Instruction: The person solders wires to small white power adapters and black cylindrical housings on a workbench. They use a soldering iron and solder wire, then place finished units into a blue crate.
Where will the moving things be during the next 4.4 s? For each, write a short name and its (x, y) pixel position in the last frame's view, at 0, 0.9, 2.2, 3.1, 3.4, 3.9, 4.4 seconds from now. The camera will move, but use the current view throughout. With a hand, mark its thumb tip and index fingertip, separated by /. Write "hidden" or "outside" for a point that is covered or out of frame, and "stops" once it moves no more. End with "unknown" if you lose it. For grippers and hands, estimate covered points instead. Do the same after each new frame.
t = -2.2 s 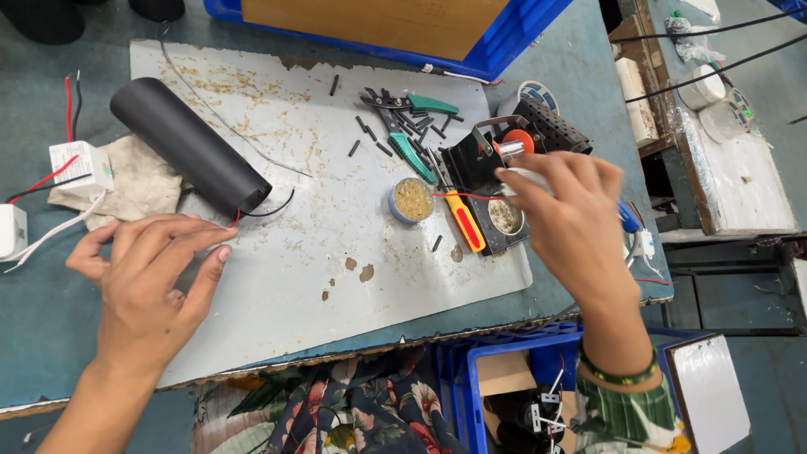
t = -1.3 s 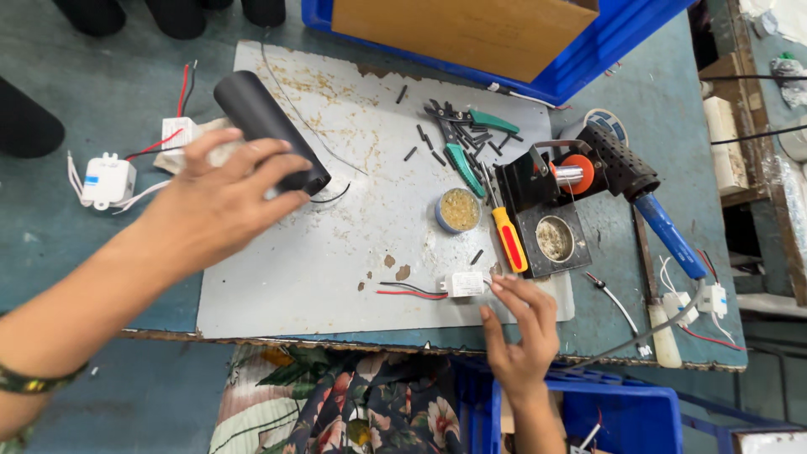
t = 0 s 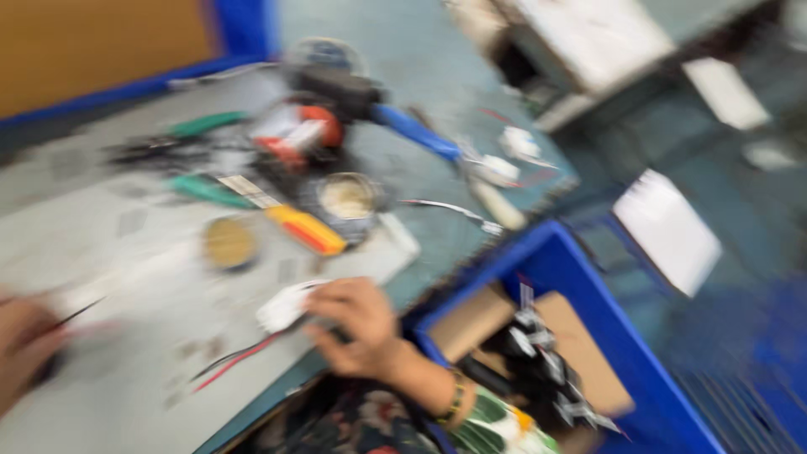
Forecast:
black cylindrical housing with wires: (32, 347) (25, 330) (28, 313) (29, 321) (136, 290) (144, 272) (31, 307)
small white power adapter with wires: (285, 306) (276, 312) (273, 310) (278, 309) (281, 299) (287, 287) (283, 297)
left hand: (96, 338)/(77, 334) (172, 282)/(162, 270) (169, 266)/(175, 271) (183, 260)/(160, 257) (175, 281)/(169, 264) (168, 277)/(166, 265) (176, 269)/(178, 258)
right hand: (309, 327)/(312, 305) (306, 326)/(302, 303) (302, 324)/(300, 303) (307, 323)/(305, 302) (308, 320)/(310, 299) (310, 308)/(315, 290) (311, 312)/(313, 291)

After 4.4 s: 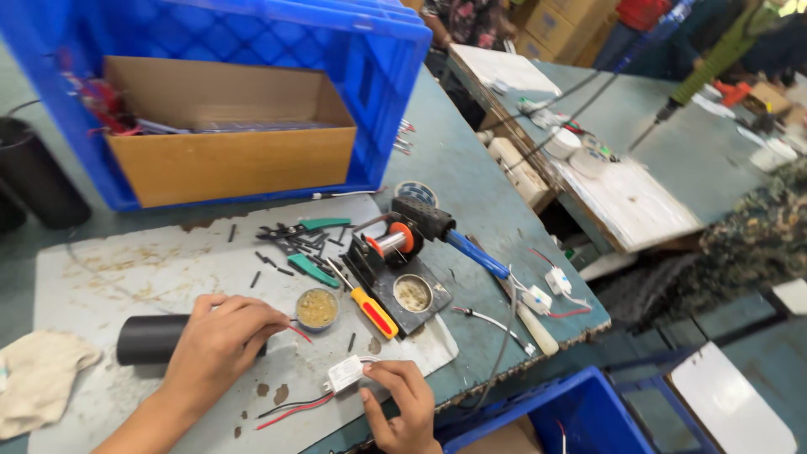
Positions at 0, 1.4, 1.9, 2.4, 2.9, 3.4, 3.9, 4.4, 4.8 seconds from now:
black cylindrical housing with wires: (187, 339) (182, 333) (177, 327) (184, 323) (185, 323) (140, 344) (140, 355) stops
left hand: (279, 332)/(283, 323) (268, 319)/(285, 314) (275, 311)/(290, 308) (278, 306)/(283, 308) (277, 309)/(289, 301) (243, 349)/(239, 338) (222, 400)/(215, 387) stops

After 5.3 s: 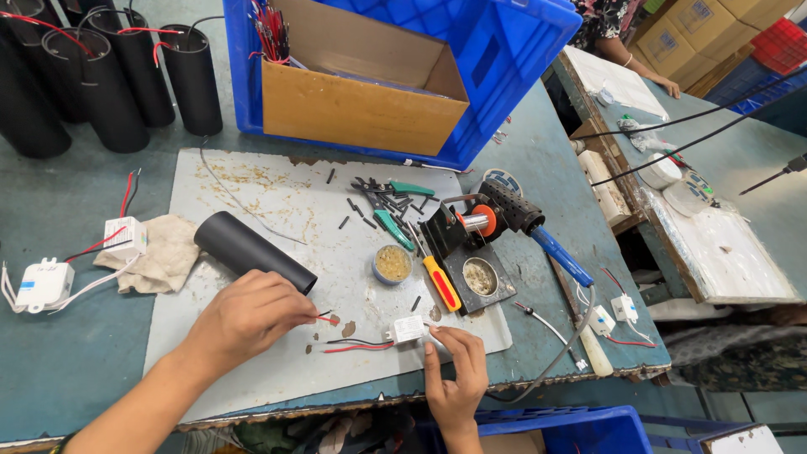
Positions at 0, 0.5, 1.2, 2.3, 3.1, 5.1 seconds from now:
black cylindrical housing with wires: (255, 255) (253, 253) (255, 255) (257, 250) (257, 266) (233, 274)
blue-handled soldering iron: (543, 236) (543, 236) (543, 236) (543, 236) (543, 236) (562, 332)
left hand: (308, 321)/(308, 308) (307, 317)/(302, 305) (304, 318)/(304, 305) (303, 316)/(312, 306) (282, 361)/(292, 338) (280, 360)/(291, 346)
right hand: (430, 343)/(436, 329) (431, 340)/(436, 326) (428, 343)/(435, 328) (430, 339)/(435, 325) (356, 358)/(358, 343) (569, 389)/(596, 371)

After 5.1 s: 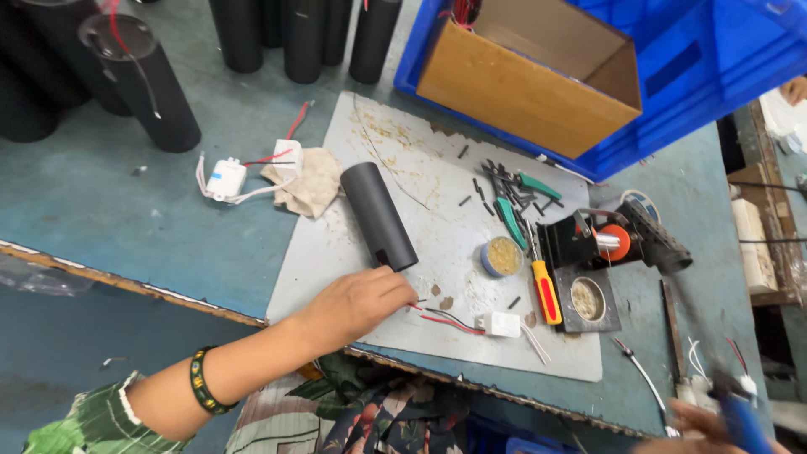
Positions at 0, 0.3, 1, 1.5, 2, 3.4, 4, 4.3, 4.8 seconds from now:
blue-handled soldering iron: (728, 391) (586, 369) (517, 349) (515, 341) (508, 338) (501, 333) (500, 332) (495, 333) (485, 338)
right hand: (701, 447)/(728, 440) (612, 425)/(645, 405) (542, 385)/(559, 370) (541, 375)/(557, 361) (538, 368)/(552, 354) (530, 361)/(544, 348) (530, 364)/(547, 351) (524, 363)/(540, 352) (508, 370)/(527, 356)

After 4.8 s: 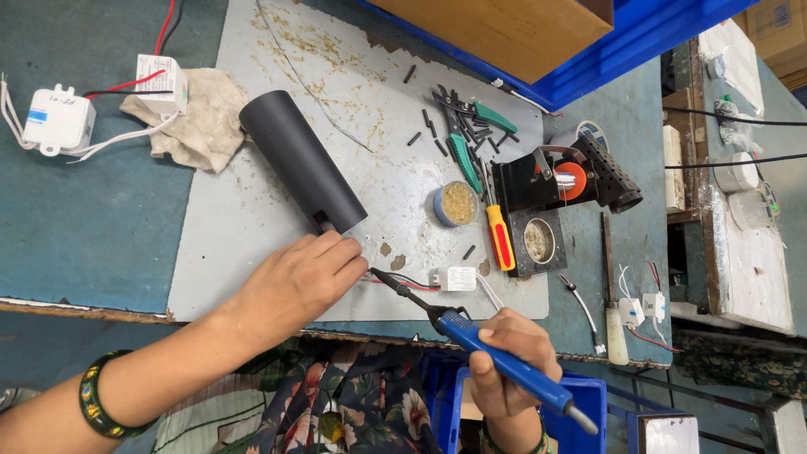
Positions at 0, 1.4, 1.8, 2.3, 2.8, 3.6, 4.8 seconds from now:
blue-handled soldering iron: (456, 328) (472, 327) (462, 323) (470, 326) (506, 304) (479, 212) (506, 225)
right hand: (477, 353)/(494, 333) (501, 357)/(515, 337) (490, 348)/(505, 331) (504, 352)/(518, 333) (546, 333)/(557, 314) (506, 224)/(510, 219) (559, 245)/(548, 236)

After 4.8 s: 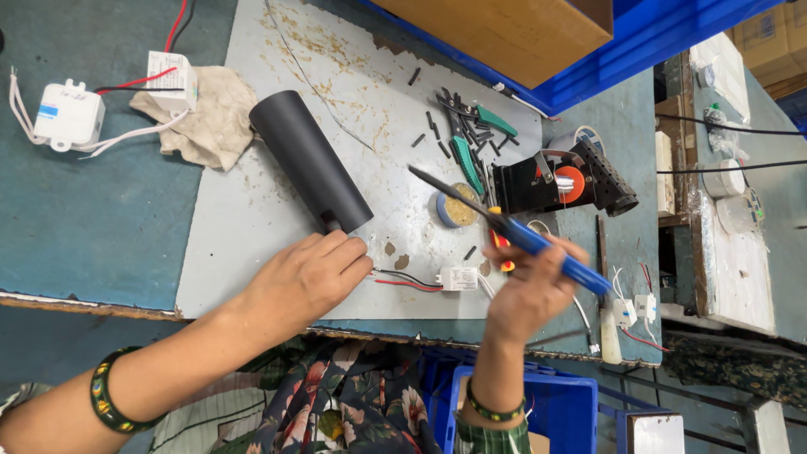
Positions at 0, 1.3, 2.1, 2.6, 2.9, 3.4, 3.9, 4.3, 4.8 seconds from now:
blue-handled soldering iron: (508, 227) (458, 345) (459, 341) (471, 337) (477, 336) (464, 336) (465, 335) (477, 332) (466, 331)
right hand: (560, 248)/(549, 239) (477, 386)/(498, 360) (482, 377)/(500, 354) (496, 374)/(516, 347) (507, 372)/(523, 348) (486, 369)/(506, 344) (490, 367)/(508, 342) (511, 371)/(525, 345) (496, 362)/(512, 338)

